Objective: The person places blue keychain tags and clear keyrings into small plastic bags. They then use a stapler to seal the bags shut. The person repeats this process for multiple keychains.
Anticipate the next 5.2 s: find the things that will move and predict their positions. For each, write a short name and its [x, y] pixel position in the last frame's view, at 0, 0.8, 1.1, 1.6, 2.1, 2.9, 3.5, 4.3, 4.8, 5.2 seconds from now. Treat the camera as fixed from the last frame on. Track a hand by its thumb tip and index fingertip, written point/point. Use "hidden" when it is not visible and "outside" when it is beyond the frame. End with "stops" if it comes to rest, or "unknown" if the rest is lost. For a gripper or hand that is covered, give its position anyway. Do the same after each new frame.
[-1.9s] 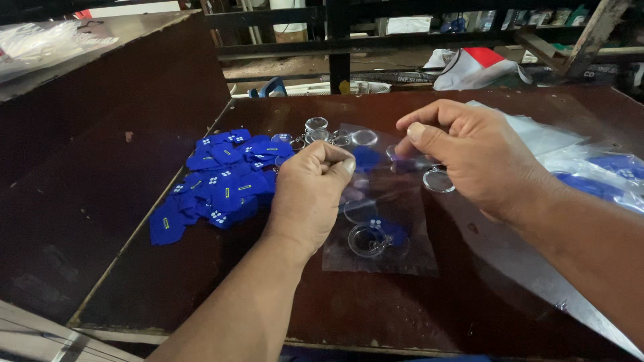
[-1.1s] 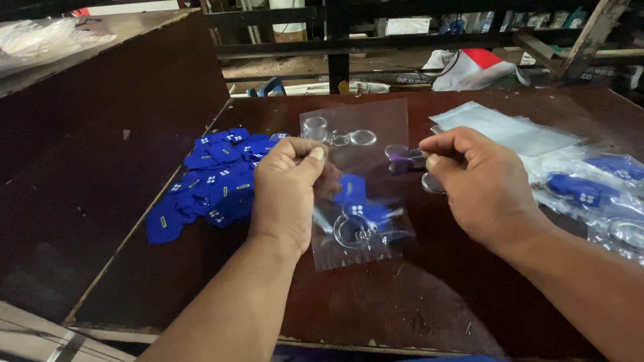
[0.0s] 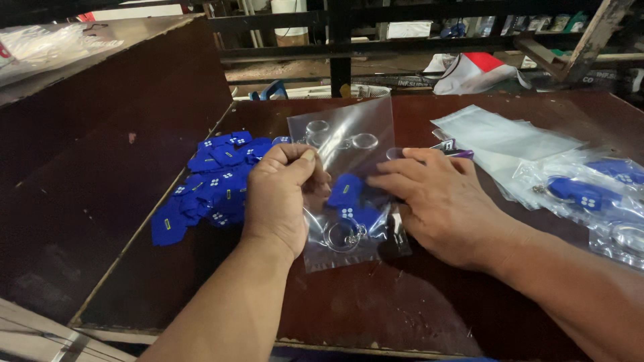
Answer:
clear plastic bag with keyring and blue tag inside: [344, 184] [347, 187] [349, 187] [350, 188] [353, 188] [355, 190] [363, 191] [372, 196] [373, 200] [370, 200]
blue tag with yellow mark: [345, 190] [378, 194] [381, 198] [383, 196] [406, 177] [420, 175] [443, 161] [434, 98] [403, 107] [410, 107]
left hand: [313, 155]/[316, 153] [315, 155]/[318, 156] [316, 155]/[321, 157] [316, 155]/[321, 157] [319, 153]/[321, 156] [323, 155]/[325, 158] [338, 166]/[333, 157] [340, 162]/[339, 164] [344, 167]/[347, 160] [341, 164]/[344, 160]
right hand: [402, 211]/[371, 183] [392, 206]/[388, 203] [397, 207]/[396, 199] [402, 197]/[399, 195] [419, 183]/[407, 165] [450, 149]/[425, 161] [441, 160]/[438, 165] [434, 108]/[428, 107] [410, 117]/[401, 127] [414, 116]/[418, 123]

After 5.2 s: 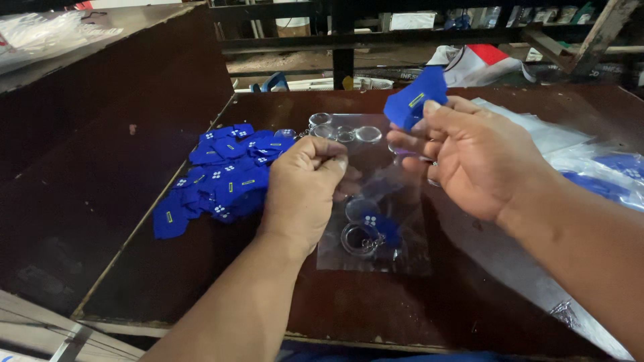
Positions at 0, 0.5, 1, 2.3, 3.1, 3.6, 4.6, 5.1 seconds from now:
clear plastic bag with keyring and blue tag inside: [373, 194] [381, 190] [385, 200] [380, 196] [379, 196] [384, 194] [384, 196] [385, 201]
blue tag with yellow mark: [417, 99] [414, 117] [415, 111] [429, 254] [415, 223] [439, 197] [459, 193] [457, 91]
left hand: [345, 157]/[348, 153] [350, 153]/[351, 159] [359, 158]/[353, 173] [346, 159]/[349, 155] [346, 159]/[348, 155] [346, 159]/[349, 156] [348, 161]/[349, 157] [351, 164]/[352, 159]
right hand: [420, 108]/[425, 115] [423, 122]/[414, 130] [420, 116]/[413, 121] [461, 141]/[442, 129] [427, 233]/[436, 222] [450, 202]/[452, 210] [471, 192]/[466, 177] [468, 105]/[470, 109]

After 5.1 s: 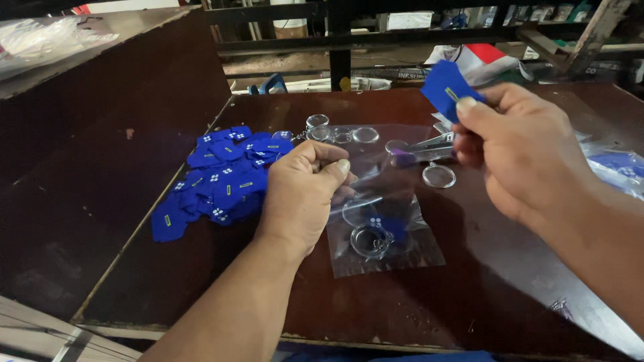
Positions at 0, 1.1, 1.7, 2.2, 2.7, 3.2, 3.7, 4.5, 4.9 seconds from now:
clear plastic bag with keyring and blue tag inside: [381, 201] [384, 207] [384, 207] [384, 206] [383, 206] [357, 193] [363, 193] stops
blue tag with yellow mark: [451, 92] [395, 126] [397, 127] [394, 138] [368, 187] [368, 187] [389, 193] [414, 180] [412, 173]
left hand: [347, 165]/[348, 160] [350, 158]/[351, 164] [350, 160]/[353, 166] [352, 160]/[353, 166] [352, 159]/[354, 165] [321, 149]/[322, 153] [327, 149]/[331, 159] stops
right hand: [462, 105]/[465, 109] [413, 126]/[406, 135] [419, 121]/[415, 140] [421, 122]/[410, 134] [456, 125]/[432, 137] [395, 191]/[377, 170] [403, 198]/[402, 182] [433, 181]/[420, 155] [435, 178]/[434, 176]

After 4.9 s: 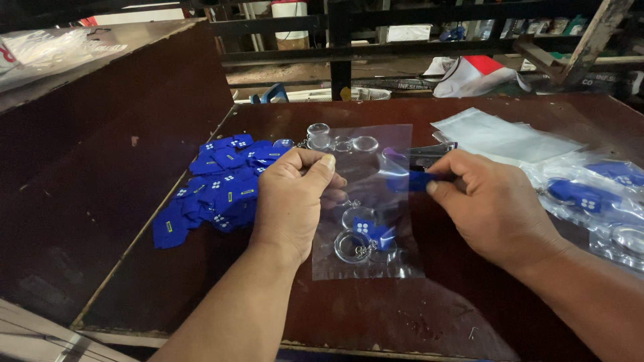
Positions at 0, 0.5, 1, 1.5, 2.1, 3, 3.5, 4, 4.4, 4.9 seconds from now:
blue tag with yellow mark: [411, 181] [412, 181] [414, 181] [414, 181] [415, 180] [414, 181] [415, 180] [414, 180] [415, 180] [411, 129]
left hand: [330, 159]/[333, 164] [332, 161]/[334, 164] [334, 161]/[336, 164] [336, 162]/[338, 165] [337, 163]/[336, 166] [338, 166]/[339, 166] [340, 167]/[340, 166] stops
right hand: [434, 186]/[433, 184] [434, 185]/[434, 183] [436, 184]/[434, 186] [437, 183]/[435, 186] [437, 182]/[437, 186] [436, 182]/[436, 189] [436, 183]/[437, 190] [437, 182]/[437, 188] [437, 182]/[439, 187] [428, 136]/[427, 144]

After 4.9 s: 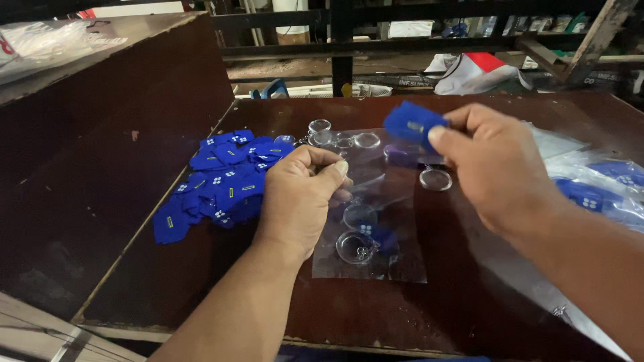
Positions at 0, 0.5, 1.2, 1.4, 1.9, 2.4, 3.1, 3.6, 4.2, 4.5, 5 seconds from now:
blue tag with yellow mark: [415, 126] [395, 118] [395, 124] [396, 134] [372, 182] [372, 182] [395, 192] [398, 194] [400, 194] stops
right hand: [432, 134]/[431, 142] [414, 123]/[417, 125] [409, 136]/[408, 132] [422, 134]/[407, 132] [447, 150]/[437, 143] [391, 188]/[377, 171] [405, 200]/[405, 200] [407, 203]/[408, 198] [413, 199]/[420, 198] [411, 205]/[408, 203] [410, 205]/[408, 198]

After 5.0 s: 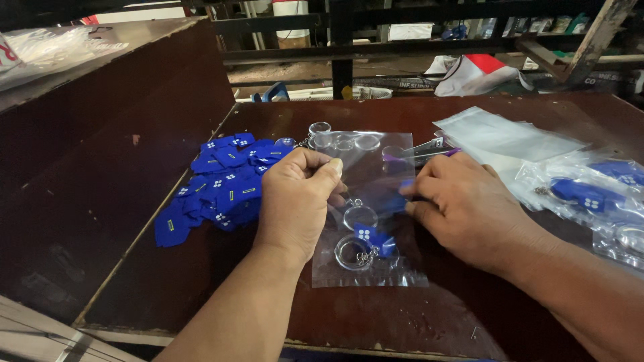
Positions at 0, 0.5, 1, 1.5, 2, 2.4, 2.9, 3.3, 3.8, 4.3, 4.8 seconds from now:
clear plastic bag with keyring and blue tag inside: [367, 209] [367, 208] [369, 207] [370, 209] [371, 209] [371, 209] [360, 204] [367, 205] [369, 205] [365, 200] [376, 190]
blue tag with yellow mark: [402, 195] [428, 174] [437, 140] [386, 121] [389, 134] [380, 172] [372, 180] [393, 176] [415, 162] [402, 201] [407, 214]
left hand: [339, 164]/[339, 171] [339, 163]/[340, 170] [341, 167]/[342, 169] [347, 168]/[347, 170] [345, 166]/[346, 169] [344, 167]/[346, 170] [336, 166]/[336, 168] [336, 164]/[335, 167] [337, 164]/[339, 167] [334, 155]/[334, 154] [343, 156]/[345, 156]
right hand: [409, 207]/[407, 200] [441, 184]/[422, 163] [436, 161]/[433, 156] [392, 130]/[389, 135] [445, 106]/[419, 110] [460, 125]/[435, 127] [386, 191]/[365, 181] [404, 182]/[400, 184] [431, 170]/[421, 163] [419, 196]/[413, 210] [418, 206]/[415, 221]

